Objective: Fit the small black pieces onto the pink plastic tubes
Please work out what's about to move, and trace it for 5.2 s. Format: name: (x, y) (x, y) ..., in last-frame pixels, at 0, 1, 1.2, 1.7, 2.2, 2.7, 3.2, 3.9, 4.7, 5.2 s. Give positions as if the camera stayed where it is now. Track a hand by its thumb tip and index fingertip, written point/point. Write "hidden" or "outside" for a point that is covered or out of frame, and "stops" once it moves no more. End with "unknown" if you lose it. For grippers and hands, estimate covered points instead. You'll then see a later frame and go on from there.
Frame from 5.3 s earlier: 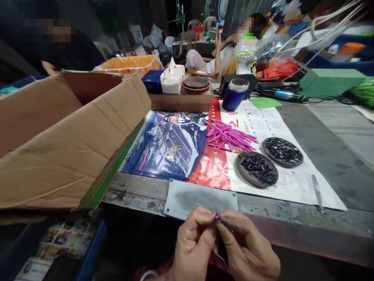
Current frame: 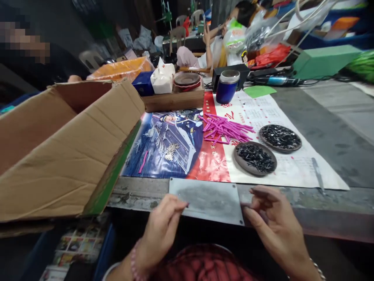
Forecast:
pink plastic tube: (187, 205) (216, 203) (215, 206) (217, 218) (221, 222) (225, 227) (215, 223) (206, 216) (215, 221) (215, 227)
left hand: (179, 210)/(189, 210) (214, 202)/(219, 205) (217, 206)/(213, 206) (217, 222)/(218, 217) (218, 230)/(226, 227) (216, 235)/(225, 231) (208, 231)/(216, 234) (205, 216)/(207, 214) (212, 228)/(217, 227) (213, 234)/(218, 225)
right hand: (246, 205)/(253, 189) (242, 210)/(239, 210) (228, 219)/(223, 218) (220, 219)/(218, 224) (223, 218)/(225, 233) (236, 214)/(226, 238) (235, 212)/(221, 226) (209, 220)/(208, 221) (215, 219)/(218, 234) (247, 208)/(233, 229)

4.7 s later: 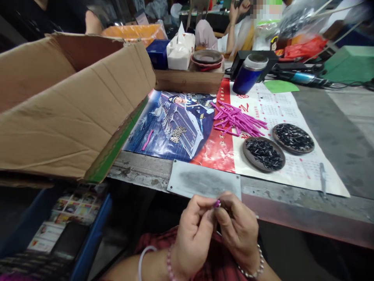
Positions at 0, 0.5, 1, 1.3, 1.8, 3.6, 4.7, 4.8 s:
pink plastic tube: (217, 204) (216, 209) (213, 206) (215, 205) (208, 201) (225, 199) (220, 199) (220, 199)
slim metal hand tool: (323, 179) (323, 179) (323, 179) (323, 179) (323, 179) hidden (266, 210) (268, 211)
left hand: (214, 209)/(219, 209) (213, 215)/(219, 208) (209, 212)/(214, 212) (210, 211)/(216, 211) (206, 203)/(210, 206) (233, 199)/(226, 207) (227, 190)/(218, 198) (228, 190)/(218, 197)
right hand: (218, 202)/(219, 215) (253, 196)/(233, 213) (232, 198)/(221, 212) (230, 198)/(221, 215) (242, 196)/(230, 212) unknown

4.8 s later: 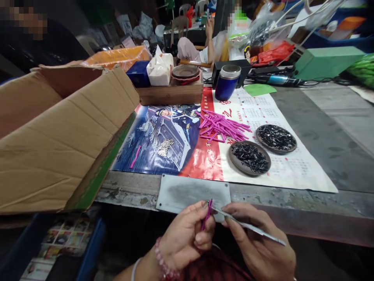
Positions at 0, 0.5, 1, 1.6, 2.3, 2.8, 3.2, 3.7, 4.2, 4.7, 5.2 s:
pink plastic tube: (207, 215) (207, 214) (206, 214) (207, 214) (207, 210) (206, 208) (213, 207) (218, 220) (220, 227) (213, 227) (210, 222)
slim metal hand tool: (249, 226) (249, 230) (246, 235) (242, 238) (230, 242) (230, 243) (335, 181) (314, 184) stops
left hand: (213, 205)/(206, 212) (212, 204)/(207, 212) (211, 204)/(206, 213) (210, 205)/(206, 215) (209, 205)/(205, 215) (210, 205)/(205, 215) (216, 211)/(210, 218) (219, 222)/(218, 224) (219, 232)/(220, 240) (221, 231)/(215, 226) (210, 223)/(212, 228)
right hand: (228, 218)/(229, 216) (228, 217)/(228, 221) (224, 218)/(223, 222) (217, 214)/(215, 212) (214, 218)/(207, 214) (211, 215)/(206, 213) (293, 177)/(302, 174) (234, 213)/(230, 214) (226, 218)/(229, 231) (216, 211)/(224, 228) (219, 207)/(218, 223)

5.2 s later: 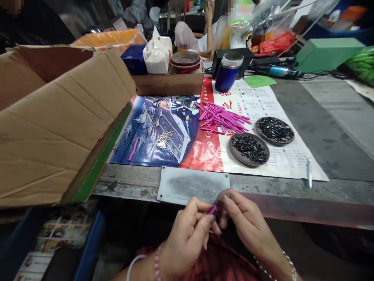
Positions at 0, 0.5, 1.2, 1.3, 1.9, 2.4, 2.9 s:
pink plastic tube: (212, 211) (207, 203) (202, 204) (202, 205) (203, 211) (201, 221) (198, 214)
left hand: (212, 212)/(213, 217) (205, 207)/(205, 205) (199, 213)/(201, 213) (198, 215)/(201, 214) (196, 221)/(202, 220) (197, 226)/(205, 221) (191, 220)/(200, 218)
right hand: (221, 196)/(220, 211) (205, 206)/(207, 217) (205, 203)/(204, 214) (205, 205)/(204, 218) (202, 211)/(203, 223) (209, 210)/(210, 222) (201, 206)/(203, 218)

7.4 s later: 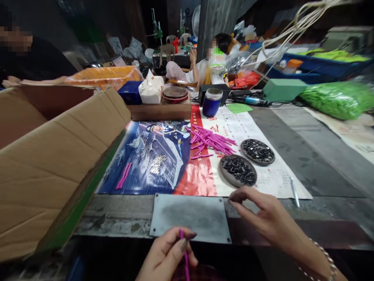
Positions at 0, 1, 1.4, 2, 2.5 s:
pink plastic tube: hidden (181, 239) (178, 232) (195, 256) hidden
right hand: (232, 199)/(231, 203) (197, 245)/(192, 237) (197, 238)/(192, 241) (199, 244)/(197, 256) (198, 253)/(195, 262)

